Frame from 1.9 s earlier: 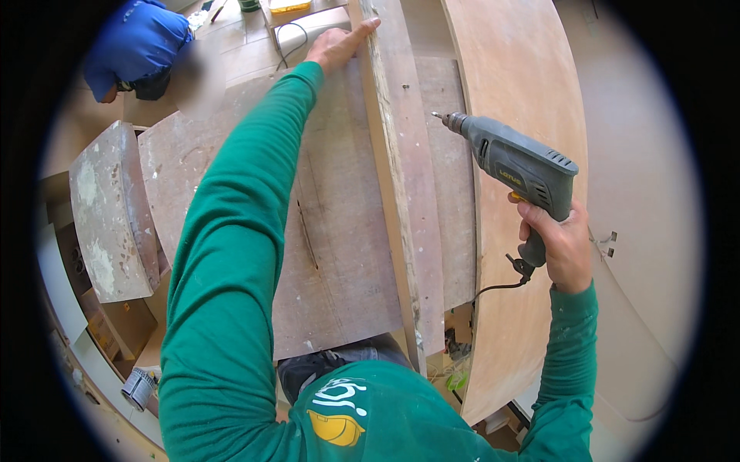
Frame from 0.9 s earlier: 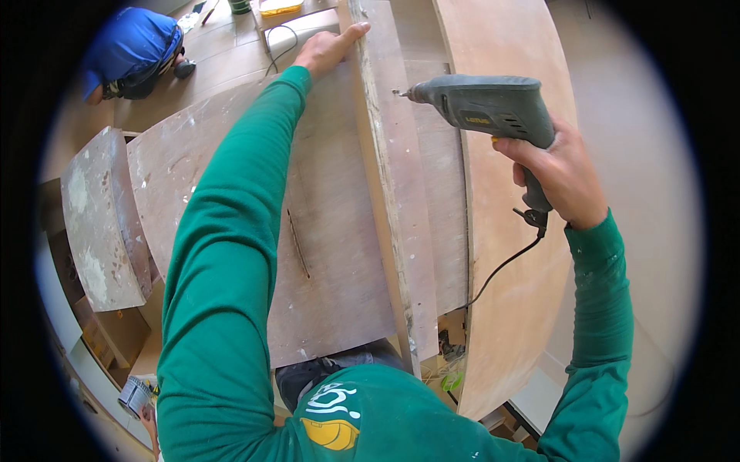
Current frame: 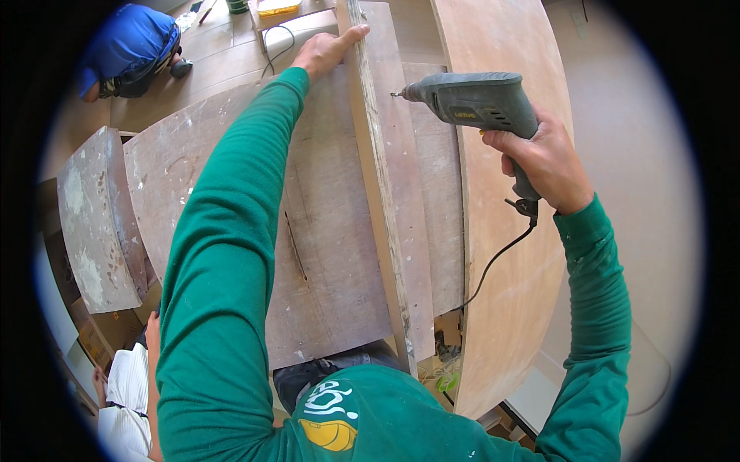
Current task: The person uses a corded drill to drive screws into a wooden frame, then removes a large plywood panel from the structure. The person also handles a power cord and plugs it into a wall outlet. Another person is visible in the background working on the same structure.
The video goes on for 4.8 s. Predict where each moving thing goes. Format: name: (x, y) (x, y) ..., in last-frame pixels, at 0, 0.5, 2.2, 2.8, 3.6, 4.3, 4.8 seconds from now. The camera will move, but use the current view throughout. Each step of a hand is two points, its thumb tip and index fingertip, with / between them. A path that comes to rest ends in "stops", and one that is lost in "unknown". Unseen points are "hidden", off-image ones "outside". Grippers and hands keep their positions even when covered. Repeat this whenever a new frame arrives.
grey corded drill: (479, 103) (469, 73) (458, 67) (457, 66) (455, 66) (450, 59) (441, 53)
left hand: (365, 34)/(345, 53) (364, 34)/(346, 53) (363, 40)/(342, 58) (363, 37)/(341, 57) (359, 32)/(347, 56) (344, 32)/(341, 42) (347, 29)/(339, 45)
right hand: (493, 134)/(492, 122) (490, 98)/(485, 80) (478, 89)/(470, 67) (475, 88)/(467, 64) (476, 90)/(466, 67) (466, 79)/(461, 64) (455, 84)/(457, 73)

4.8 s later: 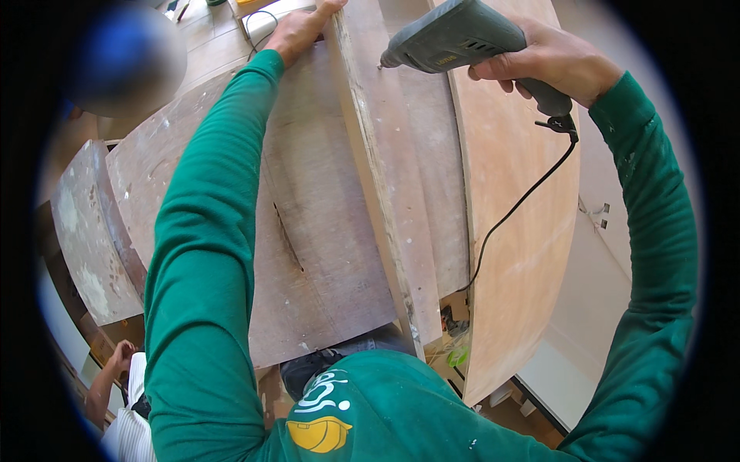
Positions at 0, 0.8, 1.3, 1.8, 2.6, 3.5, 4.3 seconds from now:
grey corded drill: (460, 37) (461, 32) (461, 33) (459, 30) (445, 26) (444, 28) (439, 25)
right hand: (477, 79)/(476, 59) (469, 64)/(477, 54) (473, 62)/(475, 51) (469, 54)/(464, 40) (457, 54)/(459, 45) (459, 55)/(457, 44) (452, 50)/(452, 39)

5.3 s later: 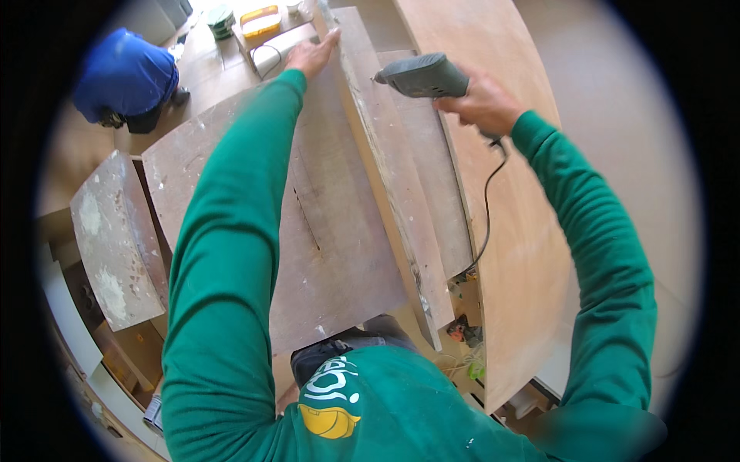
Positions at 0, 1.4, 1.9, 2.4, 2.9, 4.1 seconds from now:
grey corded drill: (428, 77) (486, 378) (487, 363) (465, 385) (448, 389) (438, 386)
long L-shaped plywood fence: (378, 167) (402, 213) (408, 231) (398, 218) (399, 217) (386, 226)
left hand: (345, 33)/(319, 43) (427, 319)/(406, 300) (437, 320)/(422, 303) (428, 311)/(418, 296) (426, 307)/(418, 296) (392, 302)/(406, 296)
right hand: (443, 106)/(444, 88) (485, 394)/(489, 385) (486, 380)/(489, 371) (462, 393)/(467, 386) (444, 399)/(448, 392) (436, 396)/(438, 392)

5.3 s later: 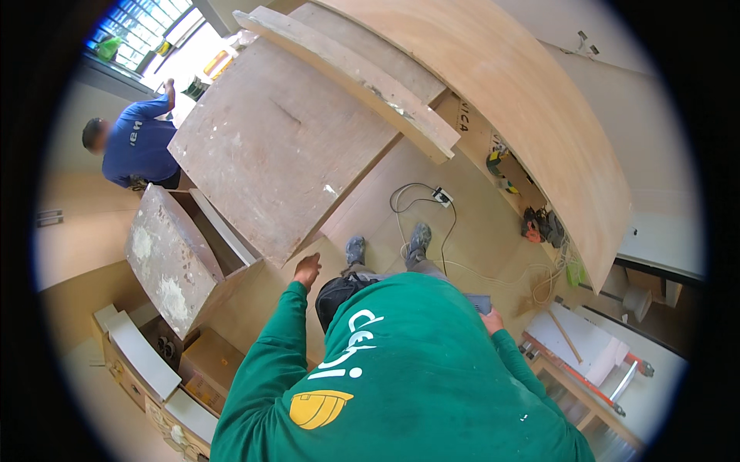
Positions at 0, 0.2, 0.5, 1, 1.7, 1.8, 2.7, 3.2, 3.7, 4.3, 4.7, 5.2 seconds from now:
grey corded drill: (479, 304) (464, 318) (463, 345) (487, 340) (505, 307) (498, 310) (462, 319) (450, 294) (451, 275) (442, 274) stops
left hand: (316, 257)/(315, 259) (315, 251)/(315, 253) (306, 268)/(307, 273) (315, 268)/(311, 270) (385, 270)/(375, 265) (379, 270)/(369, 265) (361, 252)/(357, 240) (359, 297)/(353, 263) (366, 287)/(367, 262) (337, 284)/(331, 269) (292, 298)/(285, 294) (204, 270)/(207, 264)
right hand: (476, 315)/(482, 308) (461, 329)/(468, 319) (460, 352)/(466, 346) (477, 349)/(485, 342) (484, 313)/(491, 305) (478, 314)/(484, 309) (439, 331)/(452, 325) (430, 299)/(431, 300) (434, 288)/(431, 286) (405, 324)/(402, 324) (470, 312)/(468, 310) (362, 283)/(370, 268)

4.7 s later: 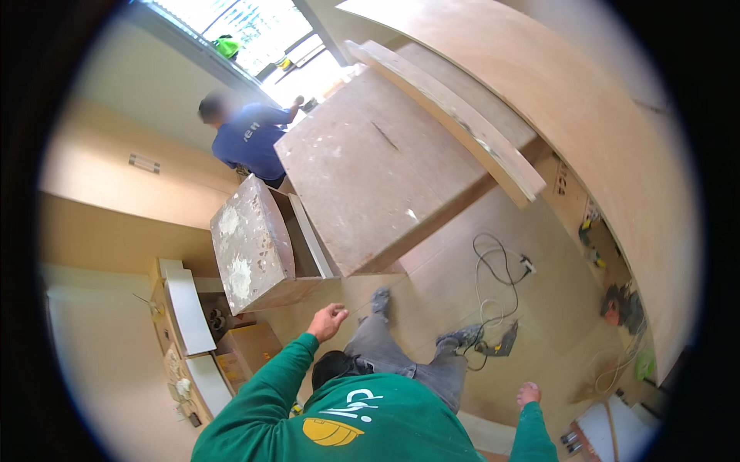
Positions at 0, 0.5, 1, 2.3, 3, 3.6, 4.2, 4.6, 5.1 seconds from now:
black power cord with plug: hidden hidden (295, 98) (355, 145) (335, 132) (336, 128) (371, 165) (398, 197) (438, 243)
left hand: (346, 312)/(341, 307) (270, 257)/(275, 254) (249, 153)/(255, 151) (340, 189)/(343, 189) (337, 136)/(338, 139) (339, 162)/(340, 169) (272, 144)/(276, 142) (380, 244)/(393, 234) (389, 242)/(392, 217)
right hand: (523, 382)/(522, 380) (422, 315)/(434, 303) (320, 153)/(329, 139) (337, 106)/(346, 101) (339, 105)/(344, 100) (336, 107)/(343, 104) (368, 234)/(381, 225) (445, 378)/(456, 378) (487, 315)/(494, 316)

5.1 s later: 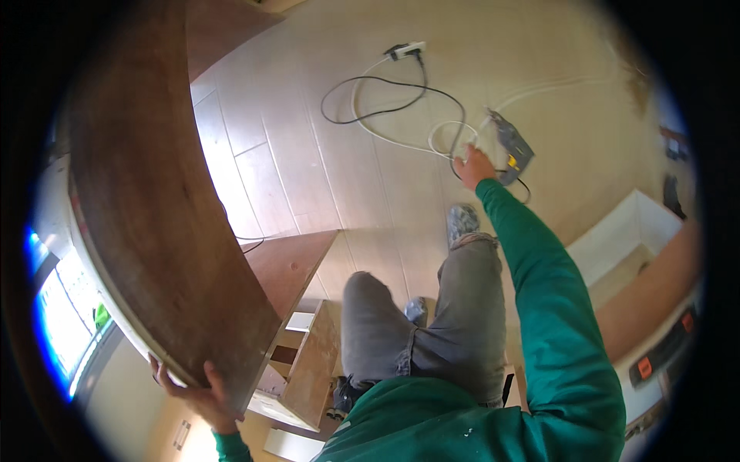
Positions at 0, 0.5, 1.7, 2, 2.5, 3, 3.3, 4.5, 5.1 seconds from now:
grey corded drill: (515, 146) (515, 146) (515, 146) (515, 146) (515, 146) (515, 146) (515, 146) (515, 146) (542, 167)
black power cord with plug: (249, 243) (249, 243) (348, 167) (364, 213) (358, 203) (386, 179) (440, 209) stops
white power strip: (406, 50) (406, 50) (406, 50) (406, 50) (406, 50) (406, 50) (426, 43) (325, 82) (336, 64)
left hand: (202, 365)/(158, 363) (227, 333)/(191, 345) (358, 205)/(351, 204) (303, 248)/(308, 262) (303, 223)/(301, 227) (417, 155)/(413, 149) (417, 205)/(414, 194) (327, 87)/(322, 90) (406, 184)/(394, 169)
right hand: (455, 158)/(465, 147) (377, 90)/(377, 71) (381, 86)/(382, 68) (397, 226)/(399, 222) (513, 186)/(510, 189) (450, 136)/(452, 132) (420, 54)/(419, 57) (527, 189)/(532, 190) (530, 184)/(529, 184)

